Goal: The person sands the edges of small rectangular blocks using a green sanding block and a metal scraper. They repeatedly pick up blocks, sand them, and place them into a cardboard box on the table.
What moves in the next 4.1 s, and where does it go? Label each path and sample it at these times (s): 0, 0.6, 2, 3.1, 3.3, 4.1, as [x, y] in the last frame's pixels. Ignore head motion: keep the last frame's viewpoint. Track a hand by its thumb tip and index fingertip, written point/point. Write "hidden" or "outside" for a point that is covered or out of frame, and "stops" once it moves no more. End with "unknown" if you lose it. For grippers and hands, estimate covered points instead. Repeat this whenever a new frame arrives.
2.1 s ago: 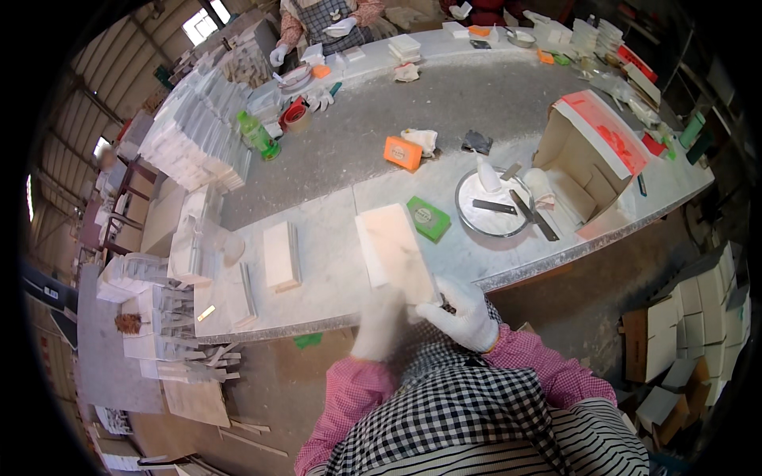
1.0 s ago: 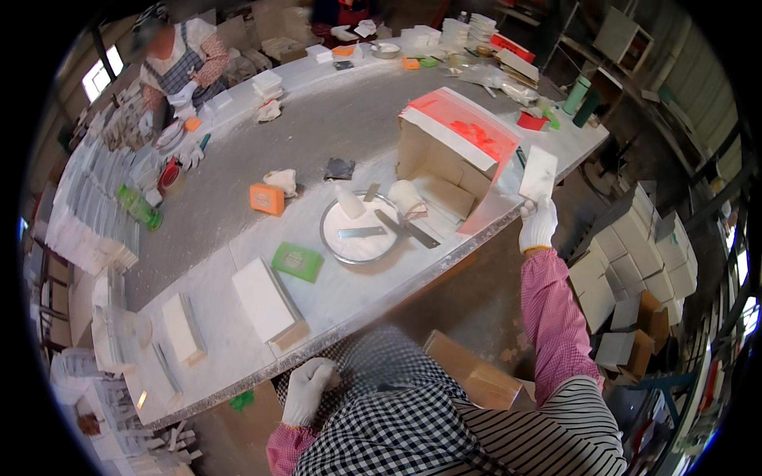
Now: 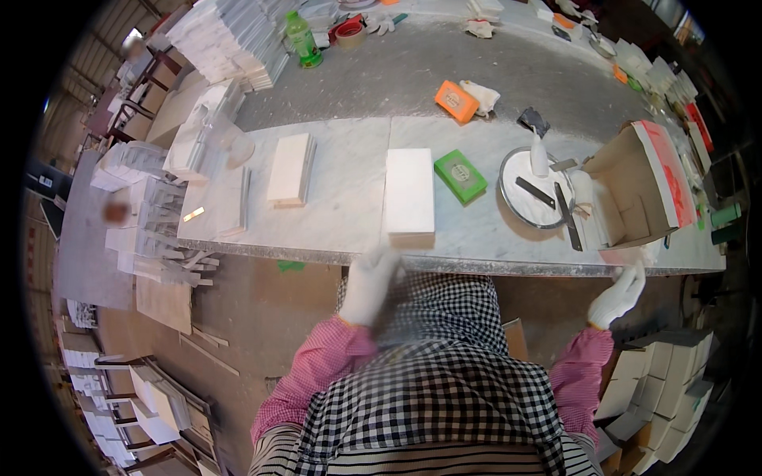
white marble tile: [410, 190] [410, 190] [398, 229] [399, 243] [400, 242] [405, 262]
left hand: [398, 252]/[403, 260] [396, 244]/[382, 210] [396, 231]/[392, 210] [377, 219]/[391, 226] [374, 220]/[388, 222] [377, 234]/[398, 228]
right hand: [632, 268]/[634, 258] [459, 227]/[458, 212] [439, 256]/[431, 242] [450, 245]/[426, 258] [444, 251]/[424, 258] [413, 270]/[422, 245]

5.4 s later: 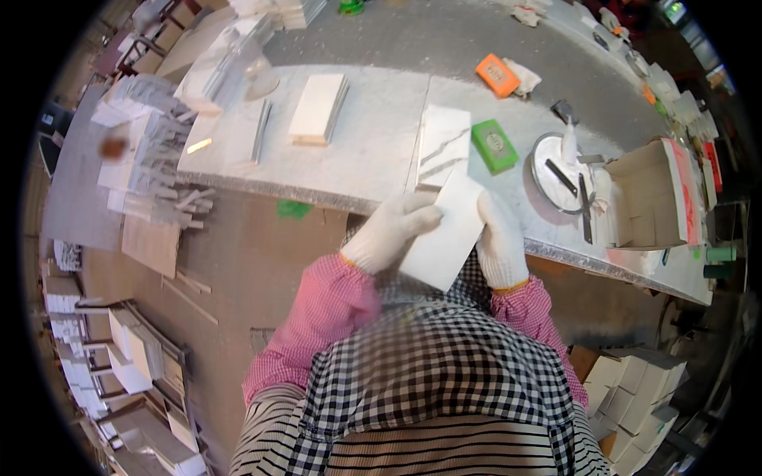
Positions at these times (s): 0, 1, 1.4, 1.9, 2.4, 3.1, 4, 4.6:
white marble tile: [444, 233] [451, 216] [455, 196] [425, 176] [425, 157] [440, 136] stops
green sanding block: [494, 146] [494, 146] [494, 146] [494, 146] [494, 146] [494, 139] [492, 146] [492, 121]
left hand: [441, 216]/[449, 208] [420, 201]/[440, 206] [440, 227]/[447, 194] [406, 187]/[407, 174] [431, 130]/[427, 133] [459, 158]/[448, 121] [466, 171]/[460, 128] [466, 170]/[460, 127]
right hand: [484, 194]/[466, 186] [492, 185]/[472, 181] [494, 191]/[478, 183] [433, 227]/[423, 216] [488, 172]/[502, 152] [491, 155]/[501, 135] [487, 158]/[499, 138] [486, 138]/[499, 124]

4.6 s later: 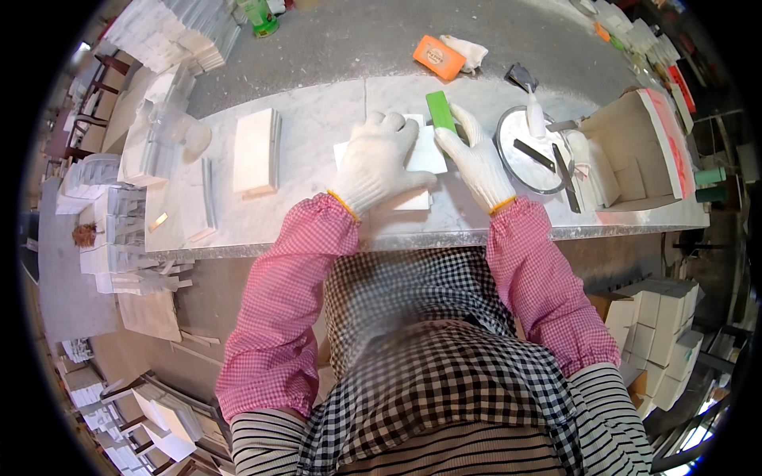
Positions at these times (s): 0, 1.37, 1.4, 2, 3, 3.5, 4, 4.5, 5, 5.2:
green sanding block: [442, 117] [447, 145] [449, 150] [456, 167] [450, 147] [448, 140] [444, 126] [443, 125] [439, 101] [446, 118]
right hand: [441, 137]/[450, 114] [448, 154]/[448, 136] [450, 160]/[450, 141] [455, 176]/[459, 151] [449, 157]/[452, 136] [445, 155]/[453, 131] [441, 146]/[452, 122] [441, 144]/[449, 121] [438, 107]/[444, 95] [443, 128]/[456, 105]

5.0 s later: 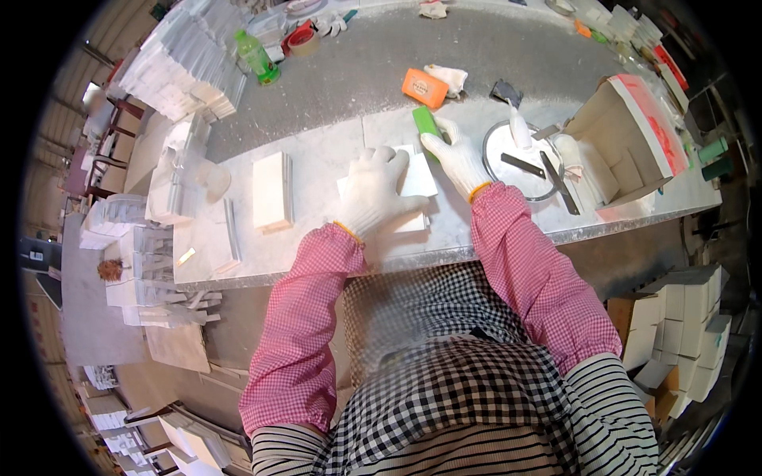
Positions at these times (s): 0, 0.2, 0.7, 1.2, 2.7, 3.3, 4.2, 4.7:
white marble tile: [387, 184] [386, 186] [402, 184] [386, 221] [367, 220] [427, 242] [468, 235] [479, 209]
green sanding block: [427, 130] [434, 145] stops
short metal scraper blade: [523, 165] [523, 165] [523, 165] [523, 165] [523, 165] [523, 165] [514, 164] [517, 150]
left hand: [422, 204]/[401, 164] [421, 205]/[399, 164] [414, 208]/[396, 154] [387, 196]/[380, 182] [329, 214]/[334, 204] [423, 295]/[415, 290] [491, 216]/[464, 190] [504, 207]/[470, 169]
right hand: [426, 135]/[433, 123] [433, 154]/[444, 131] [413, 192]/[410, 175] [419, 177]/[410, 168] [415, 249]/[404, 256] [459, 229]/[460, 241] [525, 171]/[525, 166] [531, 158]/[535, 159]

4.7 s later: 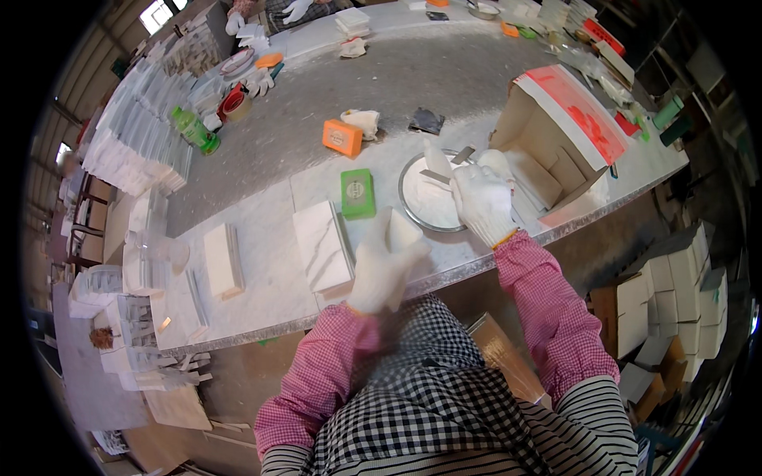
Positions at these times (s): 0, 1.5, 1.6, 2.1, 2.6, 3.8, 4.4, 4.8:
white marble tile: [402, 250] [394, 234] [394, 232] [411, 210] [412, 207] stops
short metal scraper blade: [441, 178] [444, 215] [446, 214] [462, 199] [459, 197] [459, 193] [464, 215] [465, 216]
left hand: [424, 245]/[390, 211] [413, 220]/[400, 201] [415, 220]/[402, 198] [432, 203]/[414, 178] stops
right hand: [456, 184]/[461, 183] [455, 213]/[453, 212] [457, 213]/[453, 211] [477, 206]/[469, 204] [472, 206]/[465, 198] [472, 205]/[470, 198] [475, 210]/[475, 207] [446, 176]/[433, 143]

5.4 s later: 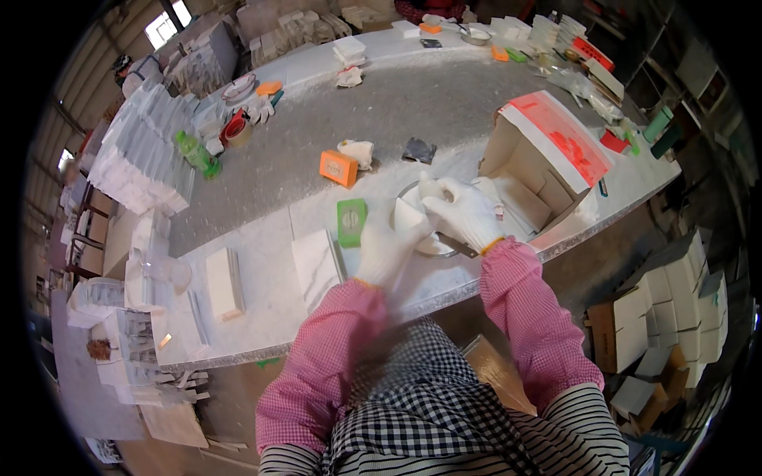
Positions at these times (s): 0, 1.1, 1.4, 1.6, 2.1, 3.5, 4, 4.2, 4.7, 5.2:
white marble tile: [406, 231] [407, 229] [407, 229] [407, 228] [407, 228] [390, 267] [398, 259] [399, 260] [398, 252] [404, 232]
short metal scraper blade: [455, 245] [455, 245] [455, 245] [455, 245] [455, 245] hidden [449, 241] [445, 244] [444, 237] [446, 214]
small white glue bottle: [431, 190] [454, 228] [454, 227] [454, 227] [454, 227] [430, 189] [437, 189] stops
left hand: [429, 224]/[407, 207] [427, 224]/[407, 210] [426, 224]/[406, 209] [427, 224]/[407, 209] [427, 225]/[408, 211] [400, 223]/[420, 237] [423, 263]/[422, 246] [423, 265]/[426, 244] [425, 257]/[419, 234] [422, 234]/[411, 221]
right hand: [432, 195]/[439, 190] [467, 225]/[465, 221] [467, 226]/[464, 220] [466, 225]/[464, 221] [466, 224]/[465, 222] [419, 180]/[426, 176] [457, 243]/[463, 239] [453, 241]/[460, 240] [448, 233]/[454, 235] [459, 220]/[454, 216]

